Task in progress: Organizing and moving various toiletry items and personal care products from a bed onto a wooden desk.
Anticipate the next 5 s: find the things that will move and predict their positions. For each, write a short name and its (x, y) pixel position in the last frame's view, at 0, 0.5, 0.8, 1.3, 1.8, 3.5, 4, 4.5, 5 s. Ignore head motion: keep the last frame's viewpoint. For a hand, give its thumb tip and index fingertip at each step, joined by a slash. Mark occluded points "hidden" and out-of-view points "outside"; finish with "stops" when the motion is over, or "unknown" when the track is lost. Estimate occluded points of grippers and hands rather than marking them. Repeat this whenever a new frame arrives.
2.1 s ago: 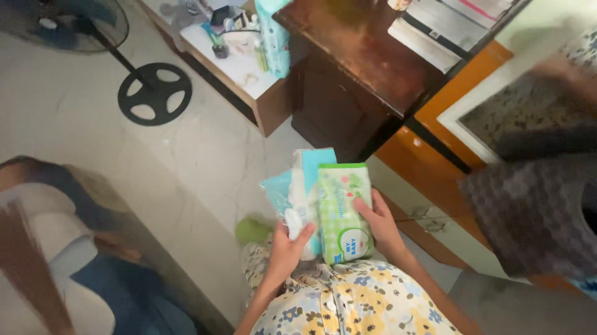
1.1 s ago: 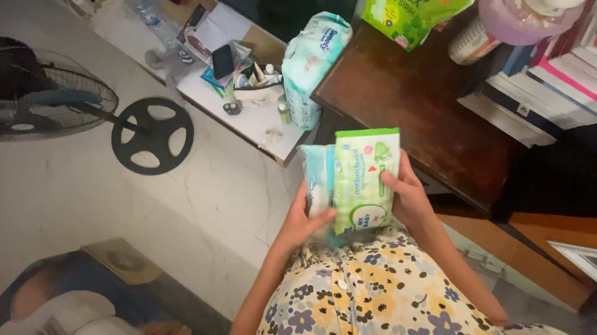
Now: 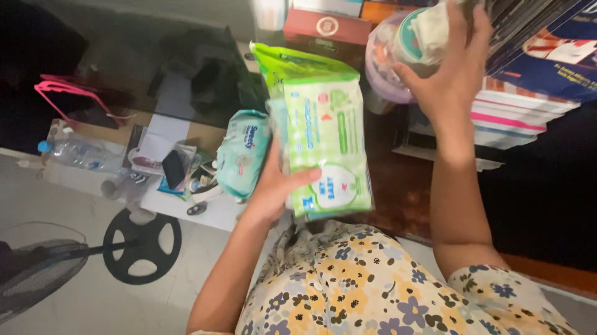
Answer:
green baby wipes pack: (326, 147) (371, 44) (421, 23) (422, 31) (419, 30) (375, 44) hidden hidden hidden
blue and clear bag of cotton balls: (279, 140) (327, 41) (379, 19) (393, 9) (391, 23) (354, 55) hidden hidden hidden
round white tub with teal lid: (424, 35) (464, 27) (498, 19) (456, 17) (442, 16) hidden hidden hidden hidden
left hand: (318, 176)/(292, 125) (367, 66)/(342, 27) (421, 35)/outside (427, 40)/outside (407, 60)/(399, 23) (309, 181)/(303, 154) (273, 249)/(261, 220) outside outside
right hand: (402, 77)/(451, 14) (442, 50)/outside (485, 44)/outside (443, 36)/outside (428, 37)/outside unknown

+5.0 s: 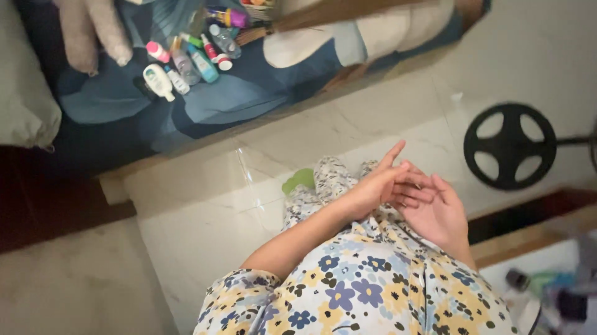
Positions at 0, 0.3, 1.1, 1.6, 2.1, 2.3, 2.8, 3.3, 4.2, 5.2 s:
clear plastic bottle with white cap: (225, 41) (225, 41) (225, 41) (225, 41) (225, 41) (225, 41) (225, 41) (220, 42) (148, 97) (180, 88)
purple aerosol spray can: (229, 18) (229, 18) (229, 18) (229, 18) (229, 18) (229, 18) (229, 18) (229, 18) (229, 18) (207, 33)
left hand: (404, 163)/(401, 142) (394, 98)/(386, 87) (389, 60)/(365, 44) (269, 83)/(253, 75) (148, 102)/(155, 91) (137, 90)/(145, 83) (157, 92)/(163, 89) (144, 90)/(150, 90) (138, 84)/(137, 72) (177, 76)/(166, 60)
right hand: (436, 175)/(406, 165) (430, 98)/(401, 102) (374, 55)/(363, 67) (276, 77)/(270, 86) (171, 96)/(165, 104) (154, 79)/(152, 87) (185, 66)/(186, 62) (209, 37)/(203, 25) (197, 40)/(199, 27) (208, 43)/(217, 26)

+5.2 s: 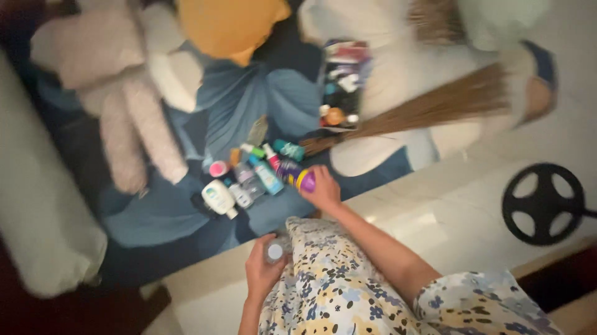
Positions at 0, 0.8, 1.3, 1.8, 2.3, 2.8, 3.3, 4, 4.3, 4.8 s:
clear plastic bottle with white cap: (276, 249) outside outside outside outside outside outside outside outside outside
purple aerosol spray can: (296, 175) outside outside outside outside outside outside outside outside outside
left hand: (287, 255)/(273, 237) outside outside outside outside outside outside outside outside outside
right hand: (300, 190)/(310, 171) outside outside outside outside outside outside outside outside outside

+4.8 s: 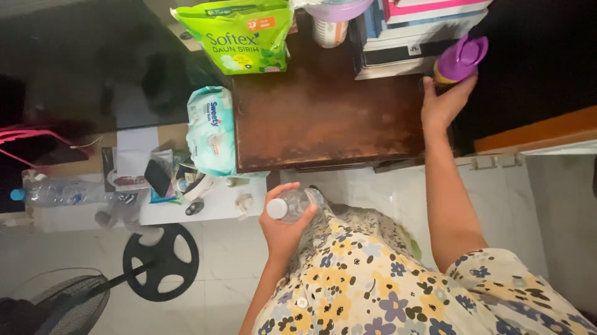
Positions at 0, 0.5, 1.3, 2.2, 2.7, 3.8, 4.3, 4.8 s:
clear plastic bottle with white cap: (295, 205) (309, 179) (419, 78) (424, 68) stops
left hand: (314, 206)/(294, 187) (329, 181)/(307, 158) (343, 186)/(336, 166) (325, 186)/(318, 170) (307, 191)/(300, 179) outside outside outside
right hand: (423, 79)/(473, 63) (353, 163)/(368, 130) (388, 94)/(429, 80) (414, 90)/(439, 89) (309, 151)/(314, 141) outside outside outside

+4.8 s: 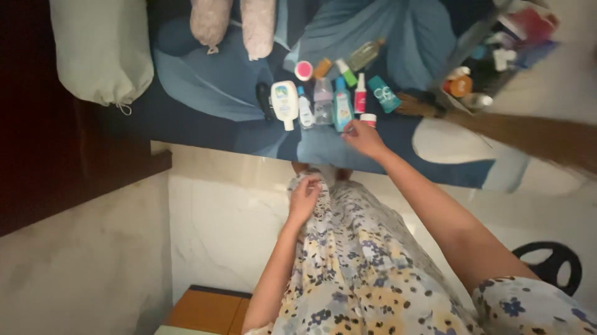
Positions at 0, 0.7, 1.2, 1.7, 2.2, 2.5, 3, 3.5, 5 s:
blue bottle with blue cap: (342, 105) (341, 107) (338, 133) (362, 139) (405, 201) (400, 266) outside outside outside
translucent baby feeding bottle: (323, 100) (320, 98) (320, 125) (347, 142) (408, 205) (410, 279) outside outside outside
white lotion bottle: (285, 102) (285, 102) (291, 93) (298, 92) (304, 99) (304, 118) (371, 233) outside outside
small clear bottle with blue cap: (305, 109) (305, 109) (308, 119) (316, 117) (313, 128) (303, 144) (352, 233) (402, 325) outside
left hand: (320, 188)/(318, 180) (293, 131)/(289, 132) (309, 115)/(305, 119) (315, 110)/(310, 114) (317, 114)/(314, 116) (308, 126)/(310, 130) unknown
right hand: (343, 140)/(346, 134) (313, 94)/(334, 86) (320, 125)/(335, 108) (348, 141)/(363, 131) (390, 205)/(420, 200) (397, 266)/(420, 276) outside outside outside

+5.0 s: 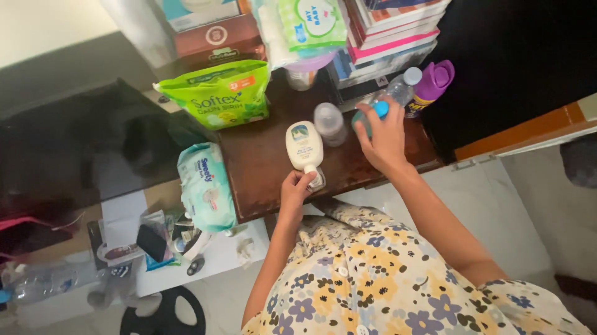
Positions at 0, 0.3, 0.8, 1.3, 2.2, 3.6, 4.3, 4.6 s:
blue bottle with blue cap: (369, 116) (393, 128) (436, 114) (428, 110) (436, 108) stops
translucent baby feeding bottle: (329, 124) (329, 124) (329, 124) (329, 124) (393, 127) (405, 122) stops
white lotion bottle: (304, 146) (303, 143) (303, 140) (302, 140) (288, 143) (376, 158) (433, 140) (431, 137)
small clear bottle with blue cap: (316, 180) (317, 175) (319, 172) (319, 171) (310, 169) (329, 184) (359, 125) (363, 114)
left hand: (312, 173)/(308, 179) (314, 169)/(311, 174) (314, 167)/(311, 171) (313, 166)/(312, 168) (298, 171)/(302, 163) (323, 191)/(315, 198) (369, 139)/(356, 115) (376, 120)/(367, 106)
right hand: (353, 131)/(361, 106) (398, 123)/(404, 110) (443, 109)/(453, 93) (431, 108)/(434, 88) (376, 146)/(398, 128) (366, 178)/(363, 148) (406, 143)/(458, 125) (404, 145)/(455, 124)

